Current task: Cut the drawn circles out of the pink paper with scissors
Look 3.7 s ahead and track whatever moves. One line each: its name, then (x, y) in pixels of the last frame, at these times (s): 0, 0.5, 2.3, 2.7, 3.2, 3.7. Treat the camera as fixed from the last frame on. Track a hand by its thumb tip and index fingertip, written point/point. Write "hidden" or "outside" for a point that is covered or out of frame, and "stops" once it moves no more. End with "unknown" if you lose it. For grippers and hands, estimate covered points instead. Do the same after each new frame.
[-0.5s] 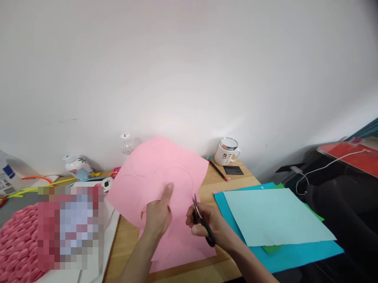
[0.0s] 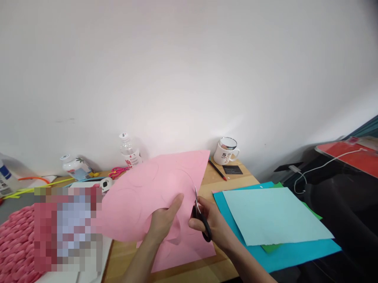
black-handled scissors: (200, 216) (199, 211) (203, 210) (203, 210) stops
pink paper sheet with drawn circles: (157, 193) hidden hidden (171, 184) (174, 185) hidden
right hand: (188, 224)/(190, 214) (188, 219)/(195, 213) (190, 218)/(196, 211) (190, 218)/(194, 211) (194, 223)/(192, 199) (197, 222)/(191, 201)

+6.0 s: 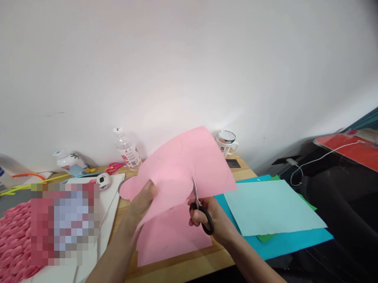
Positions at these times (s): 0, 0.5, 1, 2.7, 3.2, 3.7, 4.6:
black-handled scissors: (199, 208) (192, 219) (184, 223) (195, 212) (198, 210) stops
pink paper sheet with drawn circles: (182, 173) (168, 200) (157, 197) hidden hidden (176, 189) hidden
left hand: (156, 182)/(156, 183) (188, 216)/(189, 214) (164, 194)/(165, 199) unknown
right hand: (191, 217)/(191, 209) (179, 213)/(183, 215) (174, 230)/(177, 228) (186, 216)/(186, 216) (189, 222)/(188, 215) (189, 221)/(187, 213) (187, 216)/(193, 215)

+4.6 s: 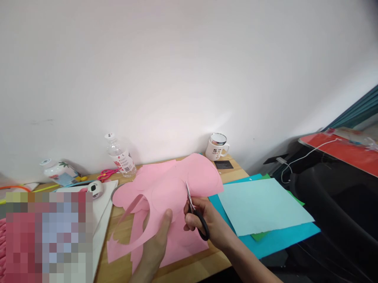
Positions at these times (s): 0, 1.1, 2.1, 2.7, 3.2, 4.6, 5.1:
black-handled scissors: (194, 211) (191, 212) (192, 212) (188, 213) (190, 212) (191, 212) (187, 214)
right hand: (182, 220)/(187, 218) (179, 222)/(184, 217) (179, 219)/(187, 218) (173, 219)/(181, 217) (175, 220)/(180, 213) (179, 218)/(186, 219) (172, 221)/(182, 222)

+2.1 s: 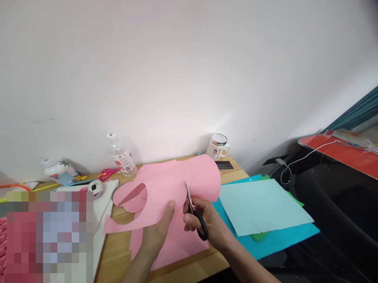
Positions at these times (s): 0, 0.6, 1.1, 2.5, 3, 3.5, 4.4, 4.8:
pink paper sheet with drawn circles: (169, 189) (167, 189) (170, 186) (170, 185) (172, 184) (180, 182) stops
left hand: (170, 200)/(166, 198) (175, 197)/(171, 197) (176, 198)/(172, 196) (176, 198)/(171, 196) (176, 194)/(175, 200) (182, 197)/(181, 200) (181, 197)/(179, 197) (180, 197)/(176, 196)
right hand: (181, 218)/(188, 217) (175, 217)/(182, 216) (177, 219)/(181, 212) (181, 217)/(188, 218) (174, 219)/(183, 221) (181, 222)/(185, 215) (180, 219)/(186, 215) (180, 219)/(188, 219)

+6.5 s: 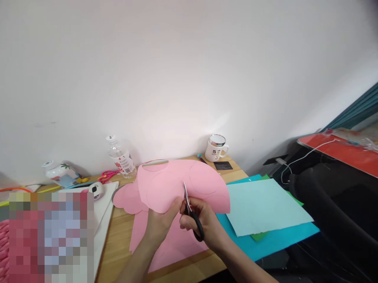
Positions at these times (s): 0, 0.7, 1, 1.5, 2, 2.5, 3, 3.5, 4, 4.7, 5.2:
pink paper sheet with drawn circles: (181, 182) (179, 184) (182, 182) (182, 181) (182, 181) (183, 181) (187, 176) (185, 178) (187, 178) (190, 181) (202, 186)
left hand: (178, 199)/(175, 196) (180, 196)/(177, 209) (181, 199)/(177, 199) (180, 199)/(179, 203) (180, 199)/(177, 205) (181, 199)/(178, 206) (181, 198)/(179, 206) (179, 199)/(175, 194) (177, 199)/(173, 195) (174, 196)/(169, 192) (178, 197)/(175, 199)
right hand: (177, 219)/(184, 216) (171, 223)/(180, 223) (176, 227)/(186, 218) (178, 226)/(185, 219) (175, 223)/(184, 219) (173, 227)/(183, 218) (174, 225)/(181, 217) (174, 225)/(183, 217) (174, 222)/(182, 215) (172, 220)/(184, 221) (171, 226)/(179, 217)

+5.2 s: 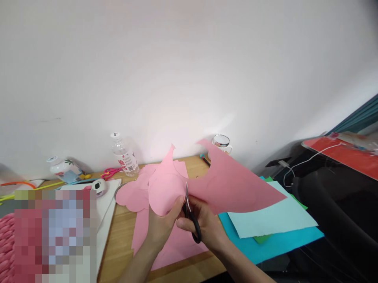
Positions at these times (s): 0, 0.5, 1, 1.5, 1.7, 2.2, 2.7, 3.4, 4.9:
right hand: (176, 226)/(184, 217) (177, 224)/(184, 217) (177, 221)/(184, 217) (179, 218)/(186, 217) (180, 217)/(186, 218) (178, 218)/(186, 220) (179, 219)/(185, 213) (180, 216)/(186, 212) (181, 220)/(185, 212)

